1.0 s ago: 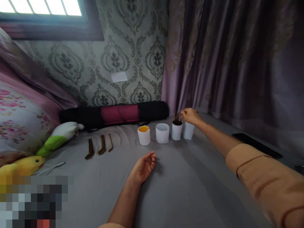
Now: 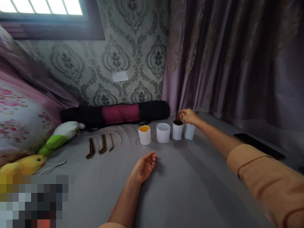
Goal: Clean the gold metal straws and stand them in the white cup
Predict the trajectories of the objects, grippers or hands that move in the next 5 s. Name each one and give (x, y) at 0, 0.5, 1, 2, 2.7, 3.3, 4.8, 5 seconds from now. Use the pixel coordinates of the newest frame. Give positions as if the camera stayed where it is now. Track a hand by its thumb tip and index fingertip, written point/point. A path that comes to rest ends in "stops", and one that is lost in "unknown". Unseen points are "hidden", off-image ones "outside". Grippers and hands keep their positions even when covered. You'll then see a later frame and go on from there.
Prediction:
left hand: (153, 154)/(154, 152) (153, 154)/(154, 152) (153, 154)/(154, 152) (151, 153)/(153, 151) (151, 153)/(153, 152) (151, 153)/(153, 152) (135, 147)/(133, 147) (128, 148)/(127, 147)
right hand: (182, 114)/(179, 113) (183, 114)/(180, 111) (184, 113)/(181, 110) (182, 110)/(181, 112) (169, 128)/(168, 132) (159, 142)/(159, 148) (159, 145)/(160, 151) (159, 145)/(160, 151)

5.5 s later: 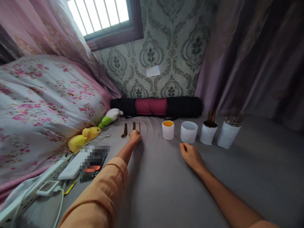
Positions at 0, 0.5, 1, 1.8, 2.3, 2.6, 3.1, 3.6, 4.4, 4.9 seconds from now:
left hand: (139, 137)/(141, 136) (138, 134)/(139, 133) (138, 135)/(138, 135) (138, 135)/(139, 134) (138, 135)/(138, 134) (138, 135)/(139, 134) (138, 134)/(139, 134) (138, 134)/(139, 133) (141, 132)/(141, 131) (145, 132)/(145, 131)

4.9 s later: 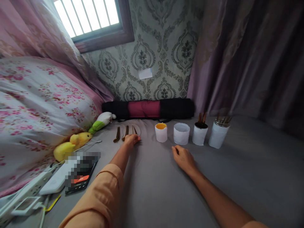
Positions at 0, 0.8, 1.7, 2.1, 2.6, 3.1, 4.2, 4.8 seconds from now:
gold metal straw: (136, 132) (141, 135) (147, 138) (148, 135) (155, 131) (167, 134) (176, 144) (179, 143)
left hand: (137, 135)/(138, 134) (146, 141)/(147, 139) (157, 146)/(158, 145) (157, 147)/(158, 144) (159, 150)/(161, 146) (159, 152)/(163, 147) (160, 154)/(166, 151) (163, 154)/(166, 152)
right hand: (173, 148)/(174, 153) (173, 148)/(174, 154) (173, 148)/(173, 153) (173, 149)/(172, 152) (173, 149)/(172, 152) (172, 148)/(169, 148) (171, 146)/(169, 146) (172, 145)/(171, 146)

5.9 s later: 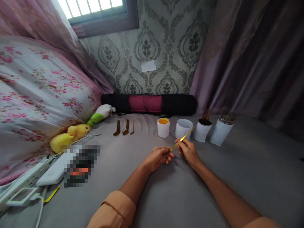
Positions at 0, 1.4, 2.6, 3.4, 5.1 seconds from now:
gold metal straw: (183, 138) (181, 142) (181, 140) (187, 139) (230, 109)
left hand: (169, 151)/(173, 149) (169, 152)/(171, 151) (168, 151)/(170, 150) (166, 149)/(169, 147) (163, 147)/(165, 145)
right hand: (178, 141)/(176, 142) (199, 131)/(194, 133) (196, 127)/(195, 130) (205, 125)/(203, 128) (255, 91)/(247, 95)

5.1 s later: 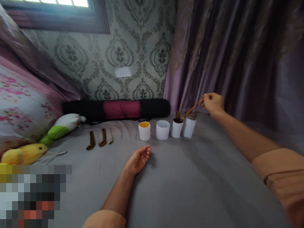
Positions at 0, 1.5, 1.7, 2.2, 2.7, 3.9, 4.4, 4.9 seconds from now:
gold metal straw: (193, 108) (179, 115) (179, 115) (179, 115) (179, 116) (179, 115) (179, 115) hidden
right hand: (205, 95)/(201, 98) (181, 109)/(179, 111) (182, 109)/(180, 112) (182, 111)/(180, 113) (183, 111)/(180, 112) (183, 112)/(182, 109) (183, 111)/(181, 109) (179, 108)/(178, 110)

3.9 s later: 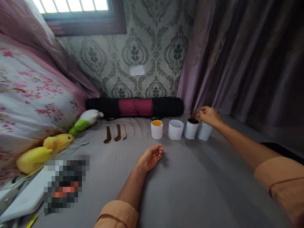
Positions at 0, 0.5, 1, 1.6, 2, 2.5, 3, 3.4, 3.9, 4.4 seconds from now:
left hand: (159, 147)/(161, 145) (159, 146)/(161, 145) (159, 146)/(161, 145) (159, 147)/(161, 145) (159, 146)/(161, 145) (159, 145)/(160, 145) (160, 148)/(161, 144) (154, 144)/(154, 141) (142, 138)/(142, 138) (126, 139)/(126, 137)
right hand: (200, 112)/(199, 109) (200, 111)/(198, 109) (196, 108)/(194, 110) (186, 117)/(184, 122) (176, 128)/(175, 134) (169, 138)/(168, 144) stops

